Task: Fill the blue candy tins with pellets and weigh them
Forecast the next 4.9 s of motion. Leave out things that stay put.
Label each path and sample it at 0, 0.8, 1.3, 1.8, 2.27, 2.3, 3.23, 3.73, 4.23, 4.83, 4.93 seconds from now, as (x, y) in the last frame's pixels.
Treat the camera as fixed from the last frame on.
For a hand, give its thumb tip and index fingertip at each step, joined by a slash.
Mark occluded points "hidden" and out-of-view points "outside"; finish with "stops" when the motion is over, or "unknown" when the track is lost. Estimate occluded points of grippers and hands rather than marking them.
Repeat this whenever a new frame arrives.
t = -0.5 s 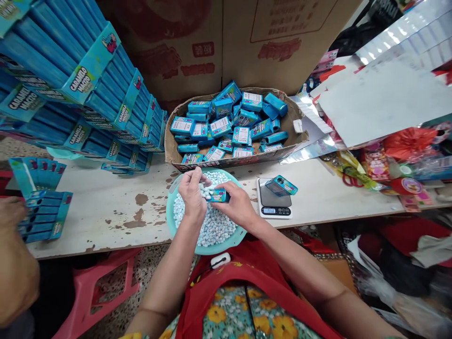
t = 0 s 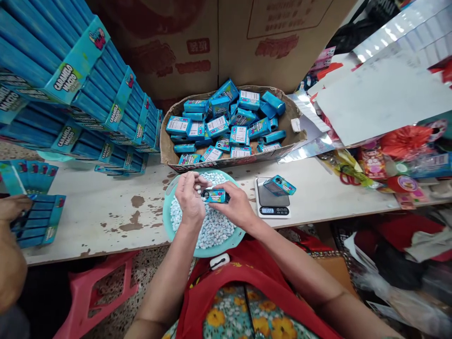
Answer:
blue candy tin: (214, 196) (236, 204) (229, 204) (215, 202) (218, 200) (217, 202) (300, 217) (283, 187) stops
blue candy tin: (280, 186) (280, 186) (280, 186) (280, 186) (280, 186) (280, 186) (289, 187) (207, 193) (134, 198) stops
left hand: (192, 173)/(197, 176) (218, 185)/(216, 182) (199, 185)/(200, 191) (193, 177)/(194, 187) (199, 174)/(198, 183) (200, 174)/(199, 183) (284, 189)/(294, 180) unknown
right hand: (211, 204)/(213, 190) (234, 212)/(239, 197) (226, 211)/(230, 199) (211, 210)/(213, 197) (214, 207)/(216, 195) (214, 207)/(215, 195) (300, 222)/(304, 212) (289, 191)/(296, 181) (315, 174)/(319, 170) (319, 184)/(319, 181) (302, 189)/(307, 181)

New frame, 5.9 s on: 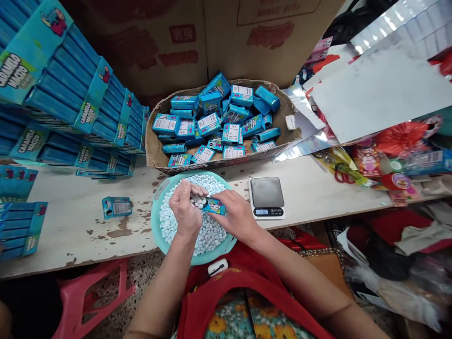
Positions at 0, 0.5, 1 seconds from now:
left hand: (186, 181)/(196, 195) (191, 175)/(202, 187) (184, 177)/(194, 185)

